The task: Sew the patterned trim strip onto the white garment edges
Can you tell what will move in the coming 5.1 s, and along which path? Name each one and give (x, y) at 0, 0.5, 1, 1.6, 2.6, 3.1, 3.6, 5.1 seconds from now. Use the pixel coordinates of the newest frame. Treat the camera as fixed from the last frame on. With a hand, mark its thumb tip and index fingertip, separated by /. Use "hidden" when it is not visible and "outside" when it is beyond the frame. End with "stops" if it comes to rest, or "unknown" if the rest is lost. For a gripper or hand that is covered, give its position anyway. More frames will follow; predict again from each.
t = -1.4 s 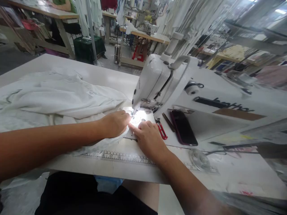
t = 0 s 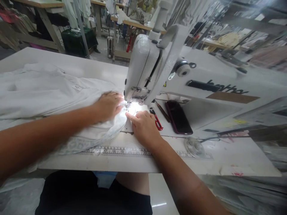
white garment with patterned trim: (63, 102) (42, 112) (18, 144) (2, 171) (19, 148) (29, 129) (27, 129) (43, 127)
left hand: (122, 104)/(121, 102) (97, 145)/(91, 145) (114, 184)/(113, 179) (105, 211)/(105, 186) (114, 186)/(113, 171) (104, 125)/(104, 112) (121, 122)/(121, 120) (123, 164)/(130, 153)
right hand: (135, 120)/(126, 114) (126, 140)/(120, 129) outside/(88, 212) (110, 207)/(101, 206) outside outside/(106, 214) outside (132, 190)/(124, 184)

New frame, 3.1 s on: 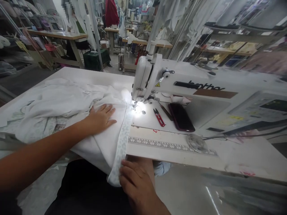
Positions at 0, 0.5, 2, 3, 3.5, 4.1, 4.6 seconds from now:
white garment with patterned trim: (74, 113) (75, 112) (81, 113) (97, 103) (96, 103) (77, 112) (70, 121)
left hand: (116, 119)/(116, 110) (129, 117)/(130, 116) (130, 147)/(136, 139) (131, 112)/(133, 111) (131, 109)/(131, 110) (119, 170)/(125, 156) (117, 192)/(118, 195)
right hand: (124, 180)/(118, 179) (124, 181)/(118, 182) (137, 162)/(131, 160) (137, 122)/(135, 123) (137, 119)/(134, 118) (120, 173)/(124, 179) (133, 194)/(128, 186)

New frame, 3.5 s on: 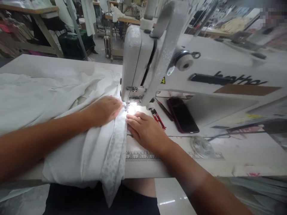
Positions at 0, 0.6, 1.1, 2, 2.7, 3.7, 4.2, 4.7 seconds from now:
white garment with patterned trim: (65, 112) (21, 141) outside (15, 139) (28, 136) (51, 122) (51, 117) (59, 101)
left hand: (120, 113)/(121, 113) outside/(116, 192) outside (108, 124)/(110, 111) (124, 144)/(124, 122) (125, 163)/(123, 166) (124, 162)/(123, 164) (124, 130)/(121, 135)
right hand: (130, 128)/(125, 125) outside outside outside outside (135, 192)/(125, 182) (135, 166)/(124, 162) (132, 131)/(124, 130)

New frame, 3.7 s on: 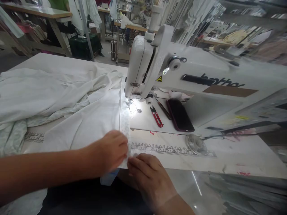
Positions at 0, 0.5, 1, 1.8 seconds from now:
white garment with patterned trim: (67, 107) (67, 103) (73, 92) (80, 86)
left hand: (125, 149)/(123, 152) (125, 149)/(124, 151) (126, 122)/(123, 127) (126, 104)/(122, 108)
right hand: (132, 172)/(124, 165) (134, 152)/(125, 148) (133, 124)/(126, 122) (133, 116)/(128, 111)

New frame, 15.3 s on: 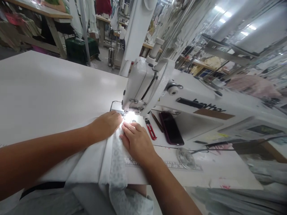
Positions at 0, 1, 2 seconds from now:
white garment with patterned trim: (99, 170) (98, 171) (89, 183)
left hand: (120, 122)/(120, 125) (120, 121)/(120, 124) (109, 174)/(113, 148)
right hand: (121, 134)/(121, 126) (121, 134)/(120, 126) (116, 204)/(114, 193)

